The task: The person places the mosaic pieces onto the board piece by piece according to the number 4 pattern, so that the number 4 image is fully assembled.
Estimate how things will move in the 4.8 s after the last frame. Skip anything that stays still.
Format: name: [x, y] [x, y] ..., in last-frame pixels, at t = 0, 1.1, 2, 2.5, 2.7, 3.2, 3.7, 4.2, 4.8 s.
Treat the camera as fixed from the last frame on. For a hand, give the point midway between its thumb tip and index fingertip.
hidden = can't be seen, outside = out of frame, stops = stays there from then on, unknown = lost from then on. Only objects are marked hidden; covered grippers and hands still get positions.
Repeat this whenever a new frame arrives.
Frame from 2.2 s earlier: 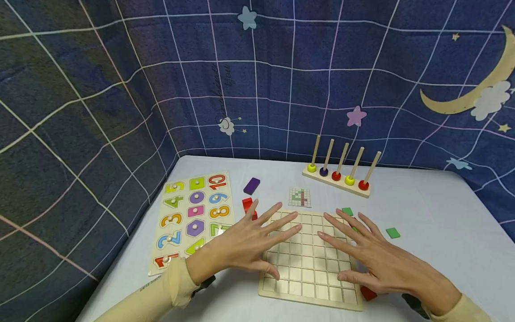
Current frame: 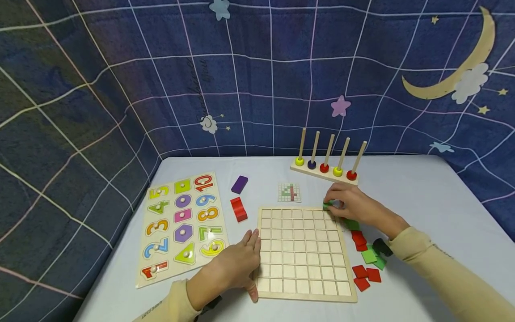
green square tile: [327, 206] [308, 214] stops
green square tile: [382, 222] [382, 222] [382, 221] [383, 220] [381, 220] [352, 218] [307, 223] [299, 222] [298, 222]
right hand: [321, 207] [304, 216] [358, 216] [375, 225] [372, 225] [346, 221] [300, 225] [294, 227] [328, 222]

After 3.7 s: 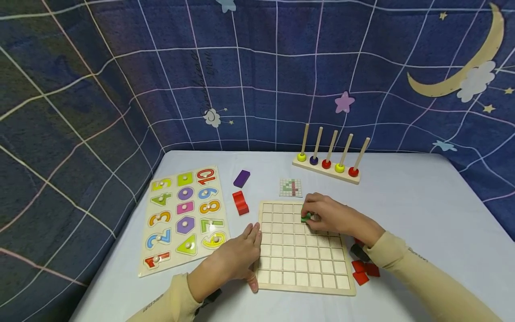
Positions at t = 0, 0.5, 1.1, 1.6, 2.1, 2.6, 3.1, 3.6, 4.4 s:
light green square tile: [354, 222] [354, 222] [354, 222] [354, 222] [353, 220] [340, 220] [298, 224] [288, 227] [289, 228]
right hand: [301, 220] [294, 222] [328, 218] [349, 224] [343, 223] [330, 223] [294, 229] [285, 232] [286, 234]

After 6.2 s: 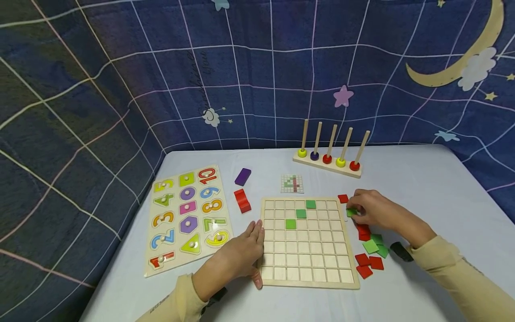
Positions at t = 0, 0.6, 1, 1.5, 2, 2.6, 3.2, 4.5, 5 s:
light green square tile: [352, 213] [320, 222] [289, 233] [280, 235] stops
green square tile: [377, 239] [377, 239] [377, 239] [377, 239] [377, 239] [376, 239] [376, 239] [335, 236] [284, 246]
right hand: [341, 214] [312, 224] [284, 234] [273, 236] [278, 232] [321, 222] [365, 237] [327, 240] [280, 249]

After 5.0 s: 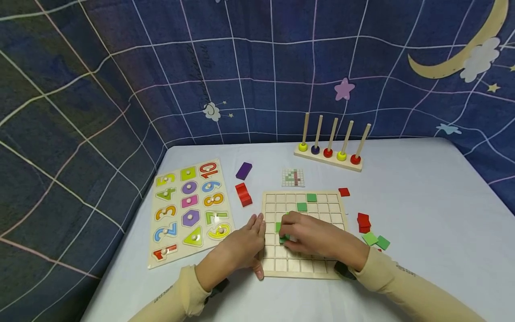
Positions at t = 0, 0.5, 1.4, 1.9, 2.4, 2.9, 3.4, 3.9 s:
light green square tile: [370, 238] [370, 238] [370, 238] [371, 238] [372, 237] [369, 237] [349, 240] [308, 239]
right hand: [281, 242] [275, 242] [283, 236] [331, 233] [361, 246] [360, 246] [342, 245] [302, 242]

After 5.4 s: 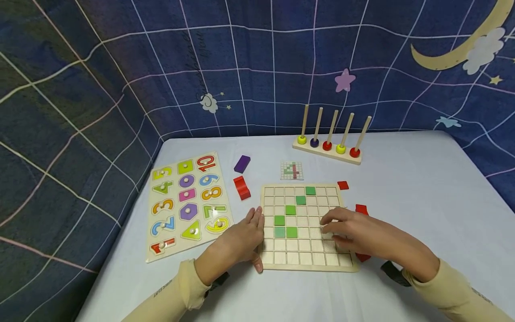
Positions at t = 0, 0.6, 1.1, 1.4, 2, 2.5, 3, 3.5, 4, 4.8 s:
green square tile: hidden [382, 237] [381, 234] [366, 233] [316, 232] [304, 233] stops
red square tile: [361, 209] [361, 209] [361, 209] [361, 209] [361, 209] [361, 209] [361, 209] [361, 209] [361, 210] [345, 207]
right hand: [323, 238] [372, 245] [369, 242] [357, 239] [311, 235] [300, 237] [301, 240] [328, 223] [355, 218] [337, 211]

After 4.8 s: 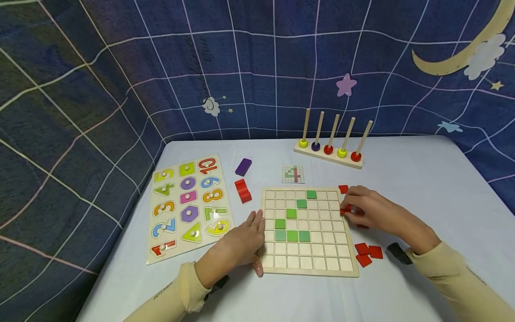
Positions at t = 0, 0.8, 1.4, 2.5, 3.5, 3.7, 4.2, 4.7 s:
red square tile: [346, 210] [313, 204] stops
red square tile: [344, 189] [344, 189] [344, 189] [345, 189] [325, 211] [317, 214] stops
right hand: [338, 214] [307, 207] [308, 208] [338, 194] [319, 214] [312, 217] [308, 218] [308, 219]

